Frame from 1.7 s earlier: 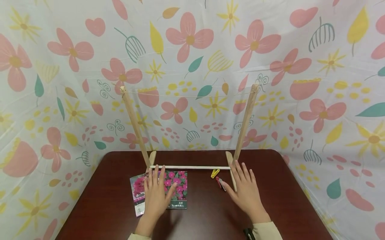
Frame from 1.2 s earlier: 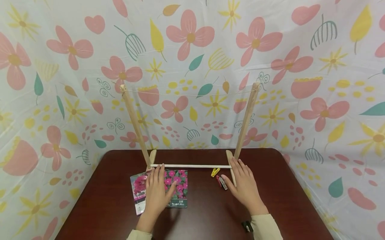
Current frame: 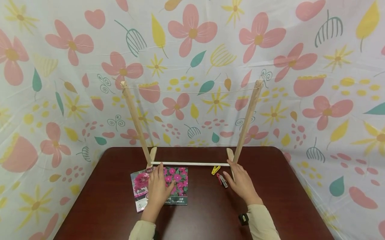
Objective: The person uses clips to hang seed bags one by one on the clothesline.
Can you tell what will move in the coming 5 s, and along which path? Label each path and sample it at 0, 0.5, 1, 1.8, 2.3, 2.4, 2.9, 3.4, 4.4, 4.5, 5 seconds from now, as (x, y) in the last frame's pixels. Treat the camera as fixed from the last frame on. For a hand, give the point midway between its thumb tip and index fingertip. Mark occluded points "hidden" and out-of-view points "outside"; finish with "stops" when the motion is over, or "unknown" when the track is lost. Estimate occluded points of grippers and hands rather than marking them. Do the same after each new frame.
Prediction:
gray clip: (224, 181) (224, 181) (224, 181) (224, 181) (222, 180) (222, 179) (222, 179) (223, 179) (225, 176) stops
left hand: (175, 172) (174, 174) (175, 178) (174, 183) (174, 185) (174, 185) (175, 186) (175, 185) stops
right hand: (232, 167) (229, 172) (228, 175) (227, 177) (226, 178) (225, 178) (225, 178) (226, 178) (228, 177) stops

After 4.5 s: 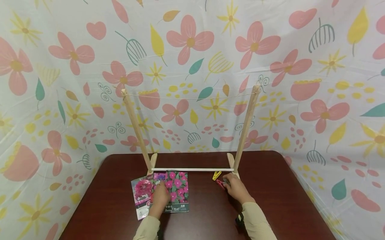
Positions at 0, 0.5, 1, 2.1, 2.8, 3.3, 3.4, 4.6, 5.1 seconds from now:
seed packet with pink flowers: (177, 191) (177, 190) (177, 190) (172, 184) (166, 178) (163, 168) (162, 167) (158, 153) (156, 148)
gray clip: (225, 181) (225, 178) (223, 175) (217, 170) (212, 163) (208, 157) (208, 156) (201, 139) (196, 132)
left hand: (172, 190) (173, 189) (174, 185) (168, 180) (161, 170) (158, 164) (158, 162) (152, 149) (149, 144)
right hand: (229, 181) (229, 179) (228, 176) (221, 168) (215, 161) (212, 156) (211, 154) (204, 140) (199, 133)

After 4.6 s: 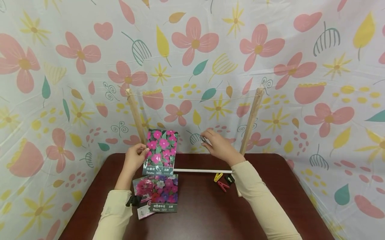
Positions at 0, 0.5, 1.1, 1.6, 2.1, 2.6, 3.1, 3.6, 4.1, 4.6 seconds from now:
seed packet with pink flowers: (160, 153) (159, 148) (158, 142) (158, 138) (157, 133) (156, 130) (154, 127) (154, 124) stops
gray clip: (203, 139) (199, 133) (194, 126) (190, 119) (181, 108) (172, 99) (166, 93) (160, 90) (155, 91) (154, 92)
left hand: (154, 149) (152, 144) (151, 138) (150, 134) (150, 130) (148, 127) (147, 125) (147, 121) stops
right hand: (207, 141) (202, 134) (198, 128) (195, 121) (186, 111) (177, 101) (172, 94) (166, 90) (161, 90) (160, 91)

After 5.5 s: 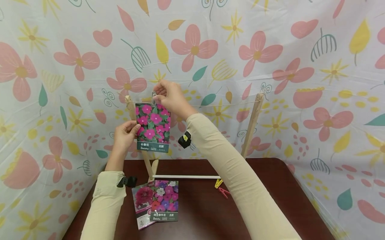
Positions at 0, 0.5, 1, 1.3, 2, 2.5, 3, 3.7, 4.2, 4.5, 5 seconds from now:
left hand: (147, 124) (146, 123) (147, 125) (147, 126) (148, 128) (146, 129) (145, 130) (145, 139) (149, 150) (149, 157) (154, 169)
right hand: (159, 95) (159, 95) (158, 99) (159, 99) (163, 100) (168, 102) (180, 107) (197, 121) (216, 136) (224, 143) (231, 155)

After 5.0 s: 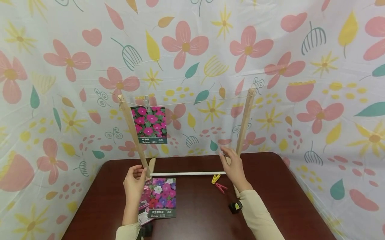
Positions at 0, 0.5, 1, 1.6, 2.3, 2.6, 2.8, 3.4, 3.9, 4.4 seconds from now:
left hand: (149, 167) (153, 175) (158, 186) (161, 195) (162, 197) (164, 199) (164, 197) (161, 198) (159, 199) (158, 194)
right hand: (226, 151) (230, 163) (230, 172) (230, 183) (230, 187) (230, 188) (230, 188) (231, 186) (230, 184) (230, 183)

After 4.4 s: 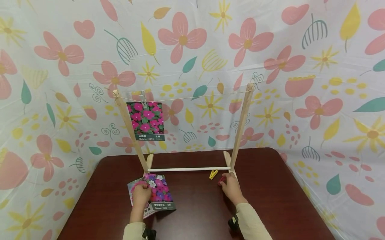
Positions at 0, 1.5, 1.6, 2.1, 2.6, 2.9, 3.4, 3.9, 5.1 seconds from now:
seed packet with multicolored flowers: (159, 192) (165, 189) (166, 188) (167, 186) (167, 179) (167, 176) (171, 168) (174, 163) (178, 149)
red clip: (222, 180) (224, 175) (224, 174) (224, 172) (223, 165) (222, 163) (221, 159) (220, 154) (215, 135)
left hand: (156, 191) (159, 185) (160, 184) (161, 181) (162, 175) (162, 172) (165, 164) (168, 159) (171, 146)
right hand: (228, 179) (228, 174) (227, 174) (227, 171) (226, 166) (225, 163) (224, 159) (222, 153) (219, 135)

